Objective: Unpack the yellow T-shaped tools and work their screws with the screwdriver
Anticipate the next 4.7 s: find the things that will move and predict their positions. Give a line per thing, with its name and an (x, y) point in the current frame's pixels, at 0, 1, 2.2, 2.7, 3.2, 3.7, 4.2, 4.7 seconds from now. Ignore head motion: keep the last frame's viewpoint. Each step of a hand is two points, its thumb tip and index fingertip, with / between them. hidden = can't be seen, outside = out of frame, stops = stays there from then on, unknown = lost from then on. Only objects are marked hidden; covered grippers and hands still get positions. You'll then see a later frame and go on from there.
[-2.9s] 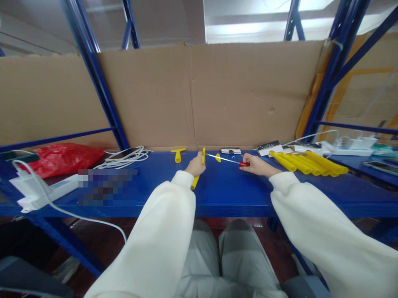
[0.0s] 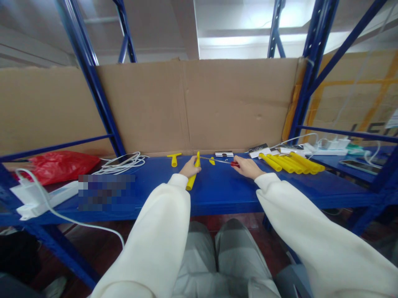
red-handled screwdriver: (226, 163) (226, 162) (226, 163) (227, 164) (227, 164) (227, 163) (232, 167) (237, 167)
right hand: (233, 165)/(233, 163) (232, 163)/(232, 162) (232, 165)/(233, 164) (231, 167)/(233, 167) (232, 166)/(231, 166) (232, 166)/(234, 165) (236, 170)/(237, 168) (245, 168)/(243, 168)

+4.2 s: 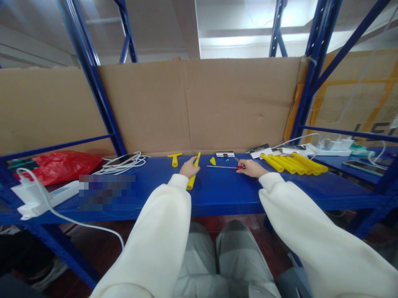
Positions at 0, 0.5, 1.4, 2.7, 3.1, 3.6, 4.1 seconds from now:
red-handled screwdriver: (233, 167) (238, 167) (246, 167) (236, 161) stops
left hand: (198, 167)/(197, 157) (199, 168)/(196, 160) (200, 169)/(197, 164) (198, 164)/(201, 164) (201, 164)/(203, 165) (201, 164)/(204, 164) (204, 171)/(208, 171)
right hand: (237, 170)/(238, 168) (246, 168)/(244, 169) (256, 165)/(252, 164) (243, 155)/(243, 154) (231, 156)/(229, 152) (227, 157)/(228, 155) (226, 155)/(228, 153)

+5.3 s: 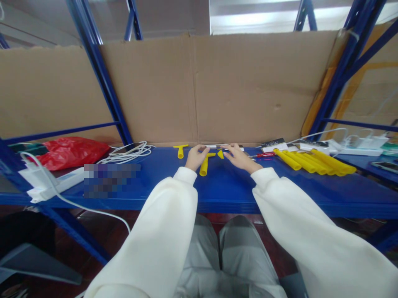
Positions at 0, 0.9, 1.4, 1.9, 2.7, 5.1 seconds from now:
yellow T-shaped scraper: (205, 164) (205, 164) (203, 165) (200, 161) (196, 156) (190, 151)
left hand: (208, 148)/(206, 149) (203, 152)/(204, 150) (208, 164)/(202, 157) unknown
right hand: (223, 152)/(218, 146) (224, 147)/(229, 150) (226, 145)/(230, 149) (226, 146)/(230, 149) (225, 146)/(230, 150) (227, 144)/(228, 145)

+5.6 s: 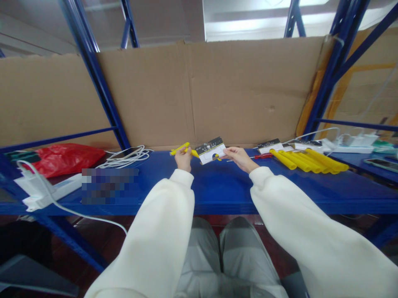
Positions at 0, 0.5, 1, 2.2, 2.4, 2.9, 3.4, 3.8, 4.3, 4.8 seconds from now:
yellow T-shaped scraper: (194, 153) (201, 154) (215, 160) (212, 162) (210, 161) (207, 159) (214, 164) (221, 164) (221, 158) (301, 147)
black and white card sleeve: (211, 151) (209, 151) (210, 149) (203, 150) (199, 150) (193, 150) (201, 157) (210, 158) (212, 148) (295, 136)
left hand: (191, 147)/(186, 145) (196, 150)/(191, 147) (199, 137)/(205, 144) (203, 152)/(199, 147) (199, 151)/(195, 147) (188, 150)/(186, 147) unknown
right hand: (220, 149)/(222, 152) (217, 152)/(221, 155) (218, 150)/(223, 154) (216, 154)/(218, 149) (211, 164)/(212, 156) (213, 168)/(212, 161) (215, 169)/(212, 158) (221, 167)/(209, 161) (223, 161)/(212, 156) (294, 146)/(289, 142)

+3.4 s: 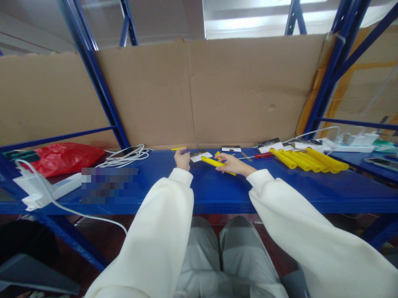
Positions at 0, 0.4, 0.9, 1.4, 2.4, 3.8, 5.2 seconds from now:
yellow T-shaped scraper: (214, 163) (221, 163) (221, 157) (302, 146) (300, 149) (305, 156) (305, 156)
yellow T-shaped scraper: (178, 151) (178, 151) (178, 151) (178, 151) (178, 151) (182, 153) (194, 159)
black and white card sleeve: (201, 156) (209, 157) (212, 147) (295, 135) (290, 139) stops
right hand: (215, 168)/(212, 157) (220, 166)/(209, 160) (223, 160)/(212, 155) (294, 145)/(289, 141) (284, 139)/(285, 136) (254, 153)/(249, 151) (255, 155)/(249, 154)

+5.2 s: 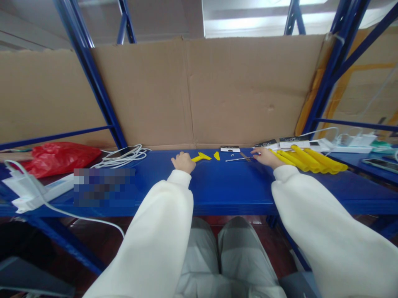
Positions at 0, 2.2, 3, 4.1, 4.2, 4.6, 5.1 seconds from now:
yellow T-shaped scraper: (192, 160) (198, 163) (201, 162) stops
metal scraper blade: (246, 157) (245, 155) (221, 154) stops
left hand: (193, 159)/(190, 158) (202, 164)/(207, 157) (207, 162)/(212, 155) (208, 163)/(213, 155) (208, 163)/(213, 155) (209, 163)/(215, 153) (209, 162)/(217, 156)
right hand: (254, 155)/(248, 154) (239, 152)/(244, 152) (218, 156)/(226, 158) (217, 158)/(222, 164) stops

